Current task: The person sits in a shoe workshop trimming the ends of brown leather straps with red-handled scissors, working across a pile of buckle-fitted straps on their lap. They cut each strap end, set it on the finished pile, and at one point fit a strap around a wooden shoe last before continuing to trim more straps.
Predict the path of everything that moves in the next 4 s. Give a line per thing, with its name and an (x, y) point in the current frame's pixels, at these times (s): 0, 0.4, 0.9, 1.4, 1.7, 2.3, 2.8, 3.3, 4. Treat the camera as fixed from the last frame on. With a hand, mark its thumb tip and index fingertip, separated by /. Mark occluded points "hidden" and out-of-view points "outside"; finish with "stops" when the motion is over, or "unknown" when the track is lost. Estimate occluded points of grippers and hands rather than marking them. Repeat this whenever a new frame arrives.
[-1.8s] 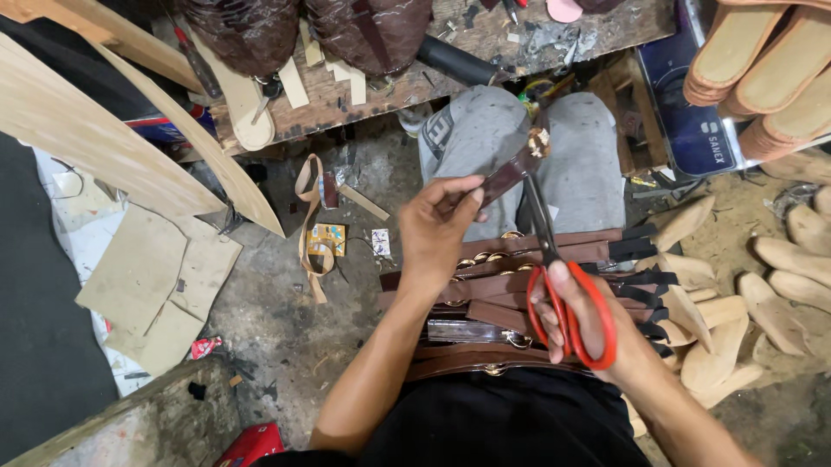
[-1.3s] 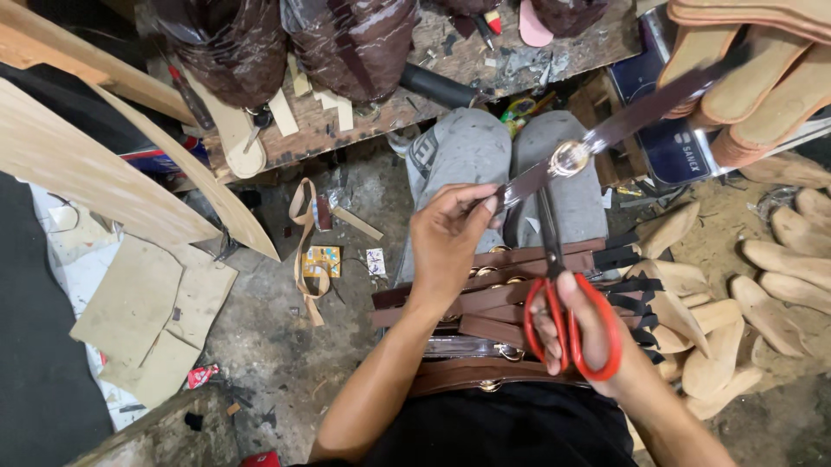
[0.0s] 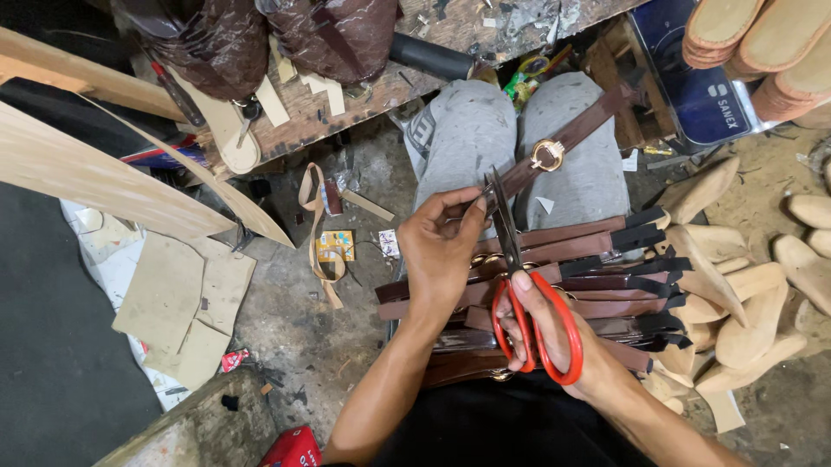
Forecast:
red-handled scissors: (518, 278) (531, 286) (642, 150) (645, 131) (626, 128) (600, 119) (599, 110) (599, 109) (570, 127)
brown strap with gold buckle: (547, 156) (531, 150) hidden hidden hidden hidden hidden hidden hidden
small brown leather piece: hidden hidden (541, 181) (533, 169) (517, 167) (508, 170) (500, 165) (496, 163) (510, 193)
left hand: (481, 202)/(478, 193) (466, 192)/(459, 173) (527, 189)/(523, 138) (516, 180)/(523, 131) (502, 166)/(499, 128) (490, 170)/(491, 128) (483, 165)/(474, 123) (484, 173)/(473, 133) (492, 198)/(487, 140)
right hand: (523, 276)/(506, 318) (541, 287)/(536, 336) (553, 204)/(603, 172) (560, 197)/(597, 165) (551, 191)/(584, 157) (545, 191)/(574, 149) (529, 177)/(568, 138) (526, 169)/(572, 132) (524, 201)/(554, 160)

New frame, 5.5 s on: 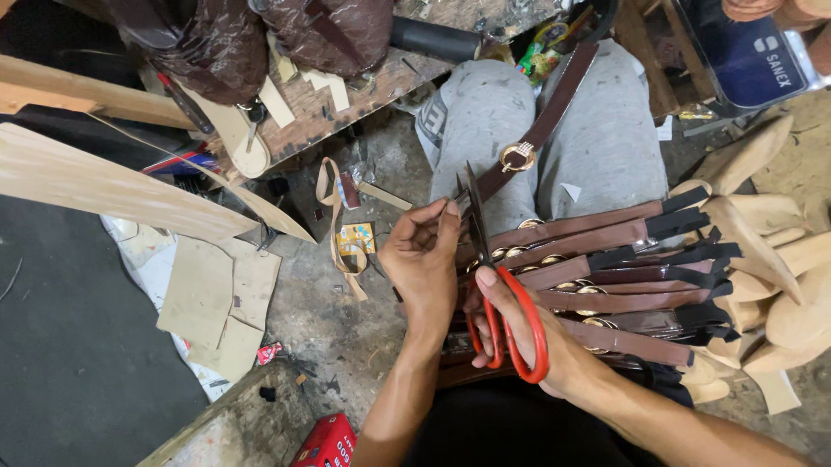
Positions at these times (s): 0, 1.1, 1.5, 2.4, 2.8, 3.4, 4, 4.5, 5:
red-handled scissors: (491, 272) (494, 271) (492, 250) (620, 202) (644, 177) (659, 158) (722, 131) outside (599, 139)
brown strap with gold buckle: (518, 157) (519, 156) (520, 154) (536, 148) stops
small brown leather piece: (461, 202) (461, 202) (477, 214) (520, 249) (544, 220) (553, 205) (601, 177) outside (523, 206)
brown leather strap tip: hidden hidden hidden hidden (478, 211) (475, 202) (510, 115) (484, 120) (500, 207)
left hand: (451, 210)/(447, 207) (450, 206)/(446, 202) (451, 206)/(448, 201) (491, 246)/(495, 235) (463, 214)/(470, 196) (447, 200)/(475, 188) (498, 116)/(498, 103) (470, 128)/(470, 110) (502, 218)/(502, 191)
right hand: (491, 273)/(478, 316) (500, 267)/(489, 316) (494, 247)/(488, 298) (550, 254)/(569, 244) (573, 218)/(599, 205) (583, 202)/(612, 186) (634, 178)/(669, 161) outside (542, 189)/(578, 164)

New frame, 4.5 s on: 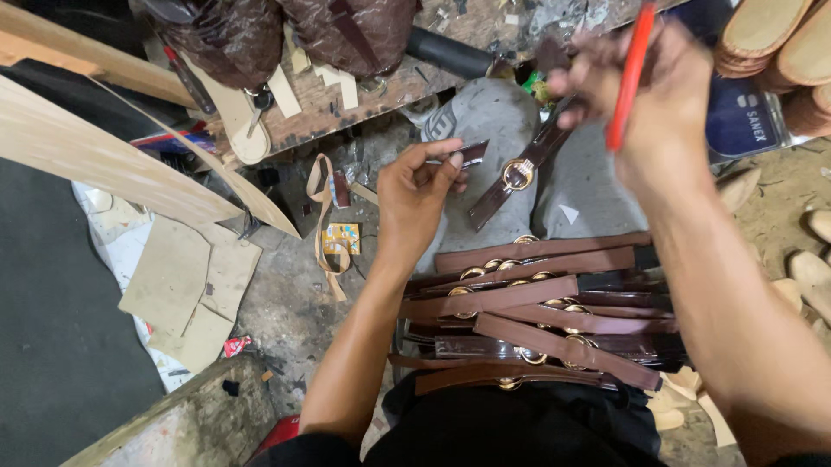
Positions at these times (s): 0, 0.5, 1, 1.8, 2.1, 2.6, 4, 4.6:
red-handled scissors: (632, 65) (571, 189) (782, 234) outside (730, 225) (706, 222) (605, 204) (579, 197)
brown strap with gold buckle: (518, 175) (518, 175) (518, 175) (518, 175) (518, 175) (523, 191) (451, 41) (451, 41)
brown strap with gold buckle: hidden hidden hidden (569, 298) (564, 294) (566, 294) (552, 255) (554, 245)
small brown leather piece: (551, 58) (499, 239) (639, 231) (750, 249) (603, 256) (584, 255) (512, 242) (488, 224)
brown leather strap tip: (473, 153) (479, 237) hidden hidden hidden hidden hidden hidden
left hand: (459, 159)/(460, 142) (479, 247)/(482, 223) (498, 320)/(505, 298) (552, 273)/(549, 243) (479, 280)/(463, 246) (494, 232)/(484, 209) (471, 223)/(487, 205) (460, 226)/(458, 202)
right hand: (574, 67)/(610, 57) (518, 225)/(551, 208) (693, 225)/(730, 219) (815, 251)/outside (640, 246)/(685, 243) (623, 248)/(667, 239) (547, 234)/(580, 224) (527, 230)/(558, 220)

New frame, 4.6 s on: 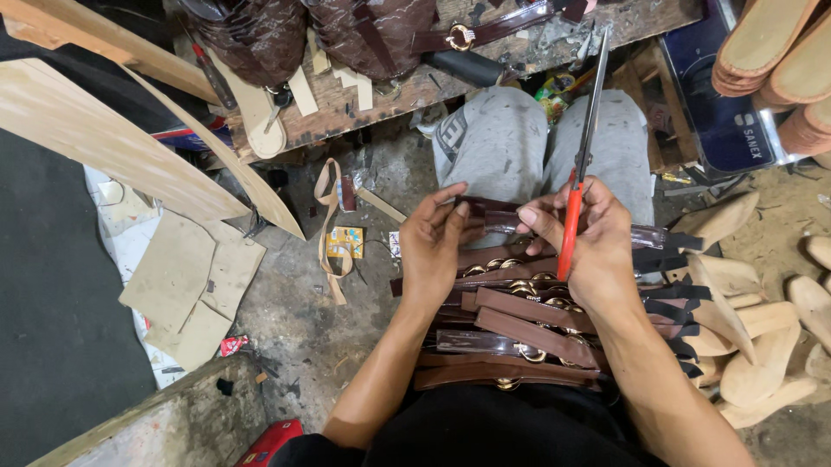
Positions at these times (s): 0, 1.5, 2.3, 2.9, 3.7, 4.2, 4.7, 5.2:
red-handled scissors: (576, 182) (558, 236) (555, 233) (624, 196) (528, 159) (520, 156) (517, 162) (506, 298)
brown strap with gold buckle: (552, 227) (563, 187) (568, 188) (560, 191) (551, 190) (547, 187) (548, 187) (541, 170)
small brown leather piece: (491, 208) (547, 148) (549, 151) (529, 183) (483, 199) (481, 197) (481, 198) (471, 185)
left hand: (464, 209)/(463, 188) (533, 163)/(533, 136) (534, 164)/(530, 139) (517, 187)/(524, 166) (469, 208)/(467, 190) (475, 207)/(470, 189) (477, 204)/(474, 191) (464, 191)/(461, 178)
right hand: (527, 212)/(557, 203) (535, 258)/(530, 237) (534, 252)/(531, 258) (562, 221)/(573, 218) (501, 191)/(530, 182) (497, 190)/(528, 183) (496, 192)/(524, 187) (519, 295)/(488, 338)

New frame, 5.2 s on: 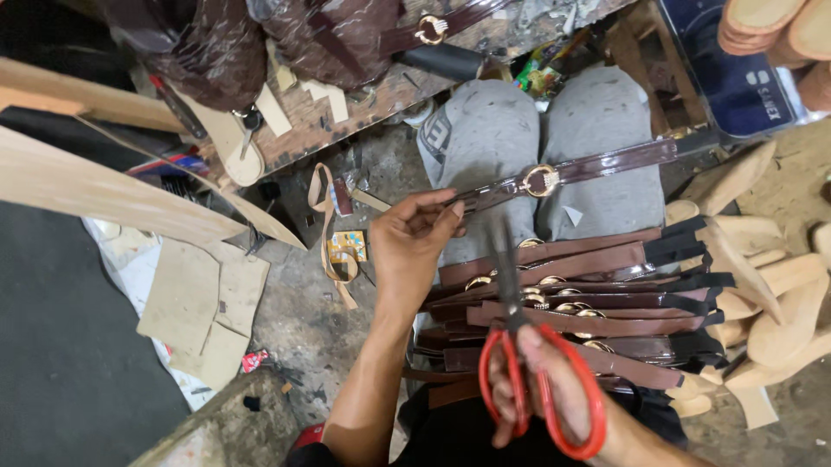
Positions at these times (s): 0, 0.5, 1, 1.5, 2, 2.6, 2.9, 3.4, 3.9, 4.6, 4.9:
red-handled scissors: (518, 327) (484, 301) (487, 303) (502, 298) (663, 197) (550, 139) (553, 135) outside (522, 49) (591, 222) (604, 210)
brown strap with gold buckle: (540, 180) (548, 194) (551, 196) (548, 189) (548, 189) (541, 191) (540, 195) (469, 14) (436, 19) stops
small brown leather piece: (465, 201) (468, 221) (471, 227) (437, 207) (482, 244) (447, 218) (429, 212) (421, 180) (437, 186) (540, 274) hidden
left hand: (458, 209)/(453, 194) (464, 232)/(456, 217) (470, 233)/(462, 222) (429, 215)/(423, 204) (475, 241)/(471, 230) (438, 222)/(432, 216) (418, 218)/(415, 212) (411, 185)/(408, 181) (426, 191)/(423, 182) (526, 289)/(528, 277) (509, 272)/(510, 258)
right hand: (531, 323)/(503, 371) (492, 306)/(468, 346) (501, 304)/(478, 348) (509, 303)/(496, 345) (619, 207)/(657, 194) (566, 169)/(581, 125) (573, 186)/(576, 130) outside (476, 99)/(491, 57) (562, 276)/(599, 257) (580, 270)/(614, 253)

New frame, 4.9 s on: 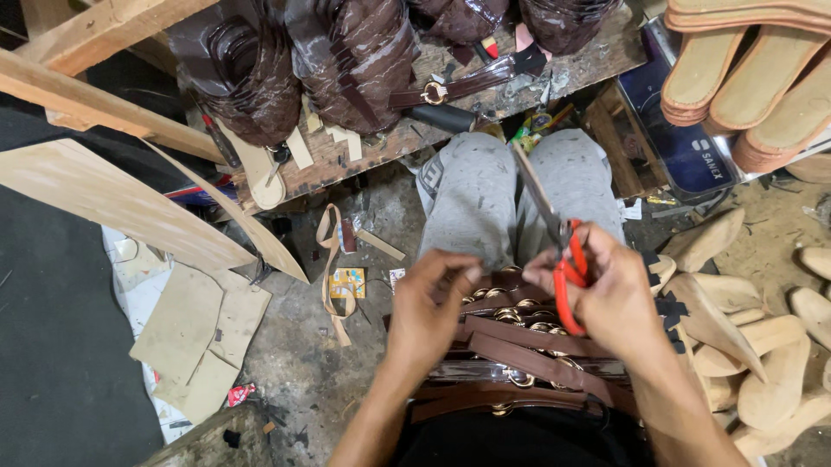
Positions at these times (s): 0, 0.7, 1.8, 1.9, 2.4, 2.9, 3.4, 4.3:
red-handled scissors: (564, 241) (475, 9) (469, 32) stops
brown strap with gold buckle: (435, 92) (434, 75) (395, 164) (427, 208) (505, 239) (515, 235) (547, 263) (509, 232)
wooden shoe last: hidden hidden hidden hidden (648, 267) (759, 260) (606, 259) (457, 185)
left hand: (473, 275)/(475, 264) (402, 65)/(393, 46) (331, 138)/(331, 122) (386, 162)/(391, 151) (499, 210)/(502, 203) (493, 209)/(498, 204) (486, 247)/(501, 250) (452, 220)/(449, 218)
right hand: (534, 280)/(560, 266) (485, 9)/outside (609, 107)/(615, 87) (729, 146)/(735, 141) (654, 230)/(722, 215) (715, 259)/(786, 241) (634, 308)/(647, 225) (475, 241)/(485, 205)

